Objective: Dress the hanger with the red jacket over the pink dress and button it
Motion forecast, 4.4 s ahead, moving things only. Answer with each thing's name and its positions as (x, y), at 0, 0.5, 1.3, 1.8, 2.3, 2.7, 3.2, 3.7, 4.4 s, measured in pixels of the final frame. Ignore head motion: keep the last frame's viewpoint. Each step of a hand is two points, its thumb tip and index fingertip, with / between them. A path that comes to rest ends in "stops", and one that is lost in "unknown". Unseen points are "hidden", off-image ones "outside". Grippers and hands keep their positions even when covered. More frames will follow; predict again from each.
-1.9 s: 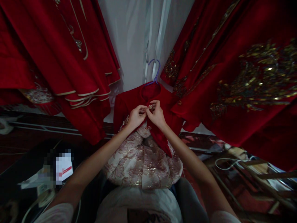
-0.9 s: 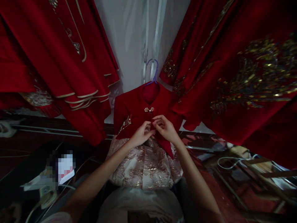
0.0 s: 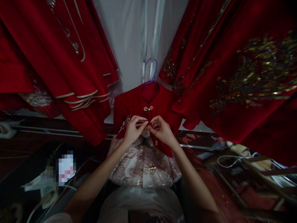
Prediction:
left hand: (146, 122)/(146, 119) (145, 128)/(146, 120) (141, 123)/(139, 113) (132, 117)/(130, 116) (132, 118)/(131, 117) (130, 116)/(131, 116) (132, 118)/(132, 115) (132, 119)/(131, 117) (132, 130)/(133, 127)
right hand: (149, 128)/(152, 123) (169, 112)/(175, 114) (162, 116)/(167, 116) (161, 117)/(165, 117) (154, 121)/(152, 118) (142, 118)/(140, 116) (134, 116)/(132, 114) (135, 117)/(133, 115) (144, 135)/(146, 132)

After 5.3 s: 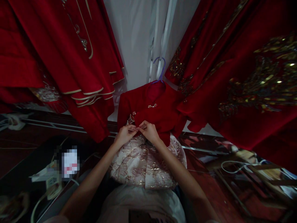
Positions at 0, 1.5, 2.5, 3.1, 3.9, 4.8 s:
right hand: (139, 128)/(139, 128) (140, 128)/(139, 127) (138, 129)/(138, 128) (138, 129)/(138, 129) (140, 138)/(138, 130) (139, 136)/(139, 130)

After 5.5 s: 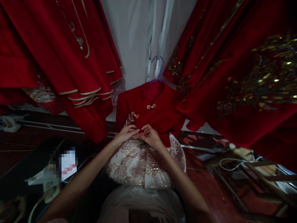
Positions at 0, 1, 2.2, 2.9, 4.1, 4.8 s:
left hand: (141, 130)/(138, 129) (136, 116)/(136, 115) (144, 109)/(147, 110) (153, 110)/(155, 107) (154, 110)/(154, 112) (139, 111)/(139, 113)
right hand: (139, 135)/(141, 131) (141, 138)/(143, 137) (146, 145)/(148, 143) (159, 148)/(159, 144) (160, 136)/(159, 131) (147, 110)/(158, 103)

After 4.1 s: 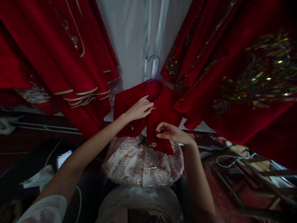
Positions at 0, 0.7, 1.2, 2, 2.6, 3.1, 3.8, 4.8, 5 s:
red jacket with flower clasps: (148, 114) (147, 108) (149, 100) (150, 100) (150, 101) (150, 102) (137, 113) stops
pink brocade dress: (144, 159) (144, 159) (144, 159) (144, 159) (144, 159) (143, 148) (143, 149) (143, 151) (142, 152)
left hand: (151, 109)/(151, 111) (136, 110)/(136, 112) unknown
right hand: (157, 135)/(156, 130) (144, 109)/(155, 102) (168, 101)/(172, 97) (169, 95)/(174, 93) (169, 96)/(176, 101) (177, 99)/(179, 101) (184, 105)/(188, 112) (183, 114)/(181, 115) (174, 114)/(172, 115)

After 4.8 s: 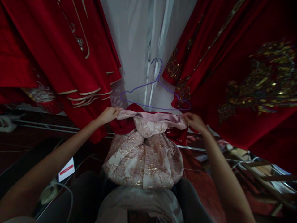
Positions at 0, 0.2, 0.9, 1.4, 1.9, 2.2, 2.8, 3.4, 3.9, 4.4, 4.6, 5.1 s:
red jacket with flower clasps: (139, 111) (139, 111) (139, 111) (139, 111) (139, 111) (139, 111) (139, 111) (148, 116) stops
left hand: (122, 109)/(122, 114) (138, 113)/(138, 114) (147, 119)/(147, 120) (150, 119)/(150, 121) (126, 98)/(128, 101) (114, 99)/(115, 105) (130, 92)/(131, 97) (124, 107)/(124, 107) (119, 65)/(119, 73) (126, 112)/(120, 104) (128, 115)/(126, 107) (126, 116)/(124, 113)
right hand: (184, 116)/(182, 117) (175, 116)/(173, 117) (201, 115)/(199, 114) (190, 100)/(187, 100) (178, 95)/(176, 94) (178, 95)/(177, 94) (178, 96)/(177, 95) (177, 96)/(177, 95) (178, 98)/(177, 98) stops

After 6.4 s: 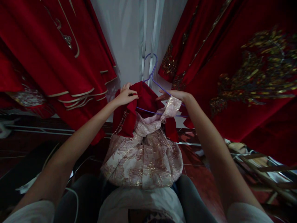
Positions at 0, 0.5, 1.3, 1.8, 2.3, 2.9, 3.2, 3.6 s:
red jacket with flower clasps: (144, 105) (146, 104) (147, 105) (145, 110) stops
left hand: (138, 97)/(137, 98) (136, 97)/(135, 97) (140, 101)/(138, 101) (139, 102)/(138, 101) (147, 116)/(146, 112) (145, 113)/(144, 111) (146, 112)/(144, 110) (145, 110)/(144, 109)
right hand: (159, 93)/(159, 101) (176, 93)/(177, 87) (184, 107)/(184, 103) (149, 110)/(149, 106) (148, 114)/(149, 109) (148, 111)/(148, 108) stops

